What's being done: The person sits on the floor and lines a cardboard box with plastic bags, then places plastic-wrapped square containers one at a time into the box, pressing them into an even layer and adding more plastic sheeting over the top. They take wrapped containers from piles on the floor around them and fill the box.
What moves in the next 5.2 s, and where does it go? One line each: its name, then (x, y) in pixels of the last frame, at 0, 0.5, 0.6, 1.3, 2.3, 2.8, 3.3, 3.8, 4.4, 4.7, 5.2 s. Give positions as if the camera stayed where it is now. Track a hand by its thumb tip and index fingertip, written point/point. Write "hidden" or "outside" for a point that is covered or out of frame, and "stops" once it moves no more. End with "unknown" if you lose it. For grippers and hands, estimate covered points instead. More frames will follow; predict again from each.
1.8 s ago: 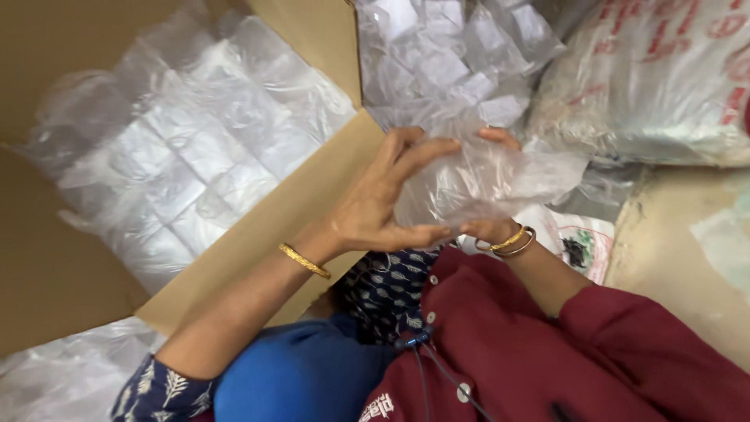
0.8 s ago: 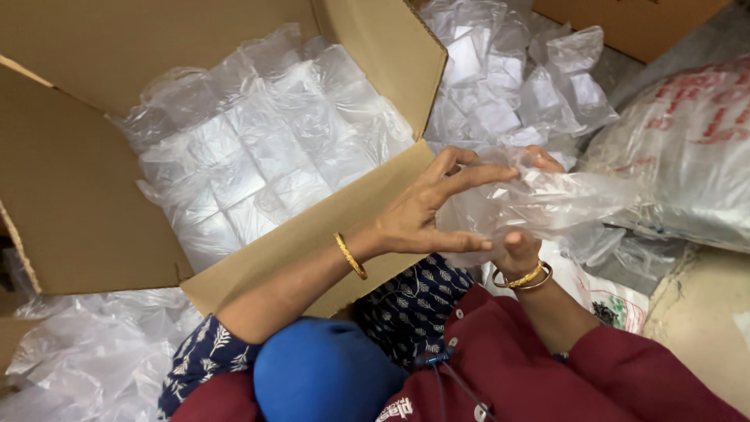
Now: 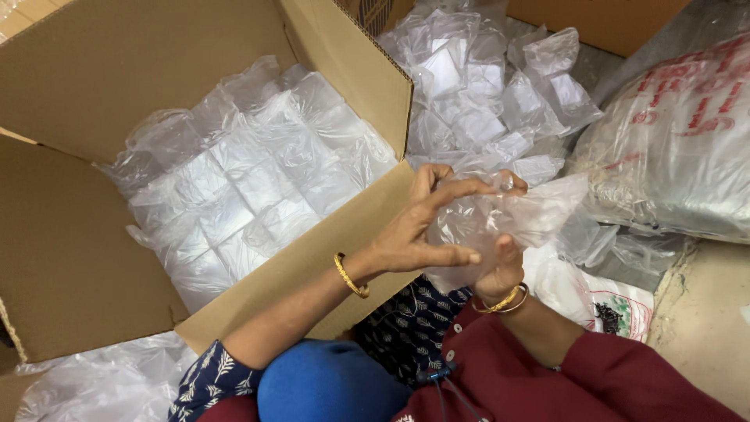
plastic-wrapped clear square container: (480, 229) (484, 201) (426, 155) (283, 29) (293, 48) (294, 49) (297, 57) (299, 65) (313, 83) stops
left hand: (472, 267)/(483, 195) (469, 232)/(465, 167) (426, 184)/(394, 122) (300, 29)/(260, 25) (312, 65)/(276, 23) (309, 73)/(292, 29) unknown
right hand: (505, 241)/(505, 181) (518, 228)/(512, 190) (497, 217)/(502, 188) (477, 263)/(468, 247) (471, 262)/(462, 244) (471, 261)/(461, 242) (467, 259)/(459, 242) (464, 259)/(456, 244) (471, 261)/(462, 246) (466, 252)/(460, 240) (450, 202)/(454, 160)

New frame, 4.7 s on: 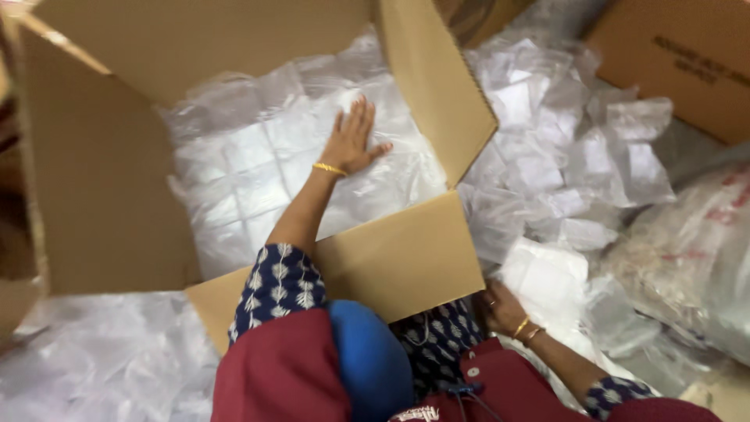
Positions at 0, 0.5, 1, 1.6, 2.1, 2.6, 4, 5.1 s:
plastic-wrapped clear square container: hidden (496, 222) (531, 234) (241, 237) (257, 266) stops
plastic-wrapped clear square container: hidden hidden hidden hidden (524, 210) (546, 201) (319, 270) (319, 270)
plastic-wrapped clear square container: hidden hidden hidden hidden hidden hidden (550, 206) (363, 237)
left hand: (389, 145)/(369, 103) (367, 182)/(362, 151) (433, 262)/(445, 208) (226, 215)/(224, 209) (260, 243)/(246, 216) (252, 227)/(238, 211) (276, 259)/(263, 240) (301, 258)/(284, 243)
right hand: (476, 297)/(475, 282) (476, 239)/(494, 196) (528, 256)/(571, 234) (475, 220)/(494, 186) (487, 239)/(514, 193) (523, 212)/(587, 194) (523, 215)/(561, 189) (360, 219)/(372, 201)

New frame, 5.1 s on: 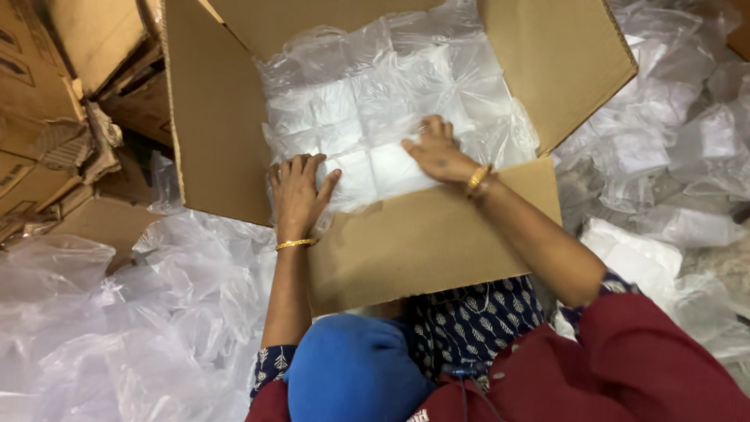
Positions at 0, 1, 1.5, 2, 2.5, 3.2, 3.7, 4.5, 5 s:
plastic-wrapped clear square container: (404, 164) (462, 187) stops
plastic-wrapped clear square container: hidden (706, 196) (473, 157) (502, 174) stops
plastic-wrapped clear square container: hidden hidden hidden (653, 163) (627, 156) (549, 146) (537, 161) (553, 152) (553, 152)
plastic-wrapped clear square container: hidden hidden hidden hidden hidden hidden (677, 232) (658, 222) (606, 225)
left hand: (337, 174)/(321, 157) (337, 190)/(323, 172) (347, 177)/(332, 162) (431, 189)/(423, 148) (437, 184)/(428, 146) (439, 184)/(426, 148) (437, 190)/(427, 154) (437, 190)/(428, 160) (557, 276)/(583, 215)
right hand: (403, 142)/(418, 128) (682, 195)/(748, 175) (452, 147)/(458, 131) (566, 201)/(574, 198) (595, 168)/(637, 154) (520, 193)/(490, 136) (476, 189)/(487, 130) (608, 235)/(655, 201) (580, 237)/(588, 204)

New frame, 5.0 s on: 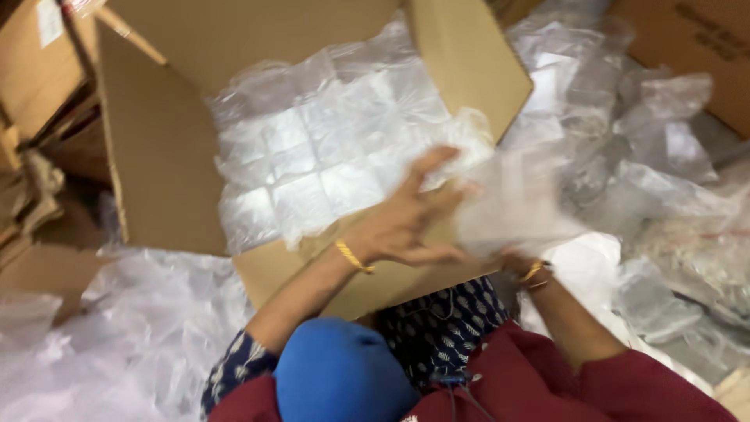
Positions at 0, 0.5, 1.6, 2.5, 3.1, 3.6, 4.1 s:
plastic-wrapped clear square container: (510, 205) (232, 154) (248, 158) (246, 175) stops
plastic-wrapped clear square container: hidden hidden hidden (472, 198) (297, 147) (294, 162) (294, 162)
plastic-wrapped clear square container: hidden hidden hidden hidden (561, 191) (514, 156) (348, 126)
left hand: (456, 257)/(464, 190) (284, 171)/(270, 149) (276, 156)/(259, 137) (449, 228)/(470, 190) (336, 146)/(334, 126) (317, 139)/(304, 119) (337, 150)/(324, 115)
right hand: (493, 222)/(502, 190) (447, 228)/(446, 196) (581, 158)/(608, 152) (489, 227)/(508, 204) (547, 206)/(583, 165) (520, 181)/(551, 141) (331, 129)/(354, 98)

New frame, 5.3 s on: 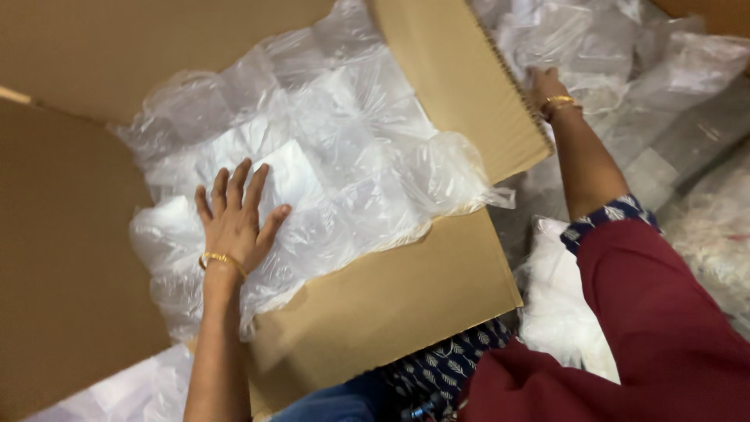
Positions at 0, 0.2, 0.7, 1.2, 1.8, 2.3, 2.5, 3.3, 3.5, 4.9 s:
plastic-wrapped clear square container: (533, 76) (538, 180) (603, 218) (338, 117) (332, 161) (354, 174) stops
plastic-wrapped clear square container: hidden hidden hidden hidden (529, 229) (385, 86) (405, 114) (410, 138) stops
plastic-wrapped clear square container: hidden (576, 153) (576, 153) (576, 153) (576, 153) (576, 153) (576, 153) (576, 153) (563, 165) (160, 194)
left hand: (286, 210)/(263, 169) (290, 211)/(265, 169) (424, 329)/(436, 313) (387, 166)/(397, 103) (384, 190)/(371, 137) (348, 172)/(329, 130) (351, 175)/(330, 132) (343, 198)/(326, 155) (345, 198)/(328, 155) (226, 167)/(191, 136)
right hand: (497, 97)/(522, 54) (487, 147)/(496, 127) (599, 233)/(646, 213) (564, 198)/(593, 178) (500, 231)/(530, 197) (369, 131)/(364, 68) (353, 137)/(372, 95) (541, 170)/(574, 138) (539, 191)/(570, 156) (495, 298)/(492, 283)

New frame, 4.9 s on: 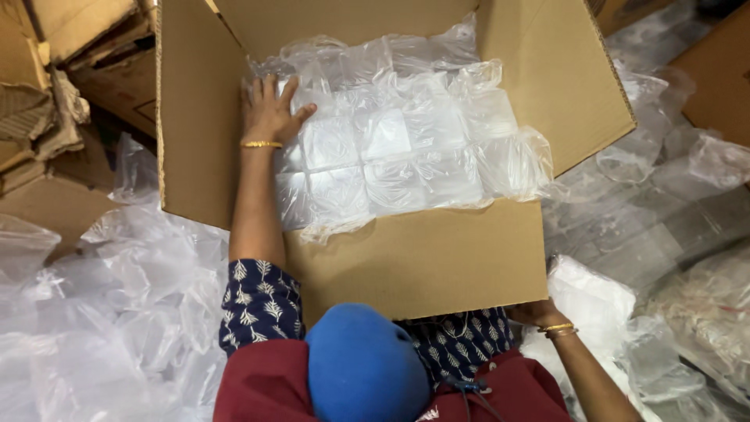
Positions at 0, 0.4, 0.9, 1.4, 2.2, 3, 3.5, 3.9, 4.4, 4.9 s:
plastic-wrapped clear square container: hidden (658, 263) (351, 49) (318, 94) stops
plastic-wrapped clear square container: hidden hidden hidden hidden (647, 381) (544, 221) (364, 87) (370, 92) stops
left hand: (317, 106)/(297, 76) (318, 117)/(283, 85) (330, 132)/(296, 101) (326, 140)/(299, 107) (303, 149)/(282, 113) (324, 143)/(301, 106) (332, 138)/(305, 99) (332, 137)/(307, 99) (321, 144)/(299, 105) (318, 145)/(296, 112)
right hand: (493, 307)/(493, 294) (619, 281)/(688, 269) (328, 70)/(343, 23) (359, 241)/(352, 183) (593, 361)/(633, 335) (516, 260)/(550, 226) (327, 115)/(331, 57) (360, 218)/(352, 163) (533, 306)/(554, 279) (545, 338)/(536, 316)

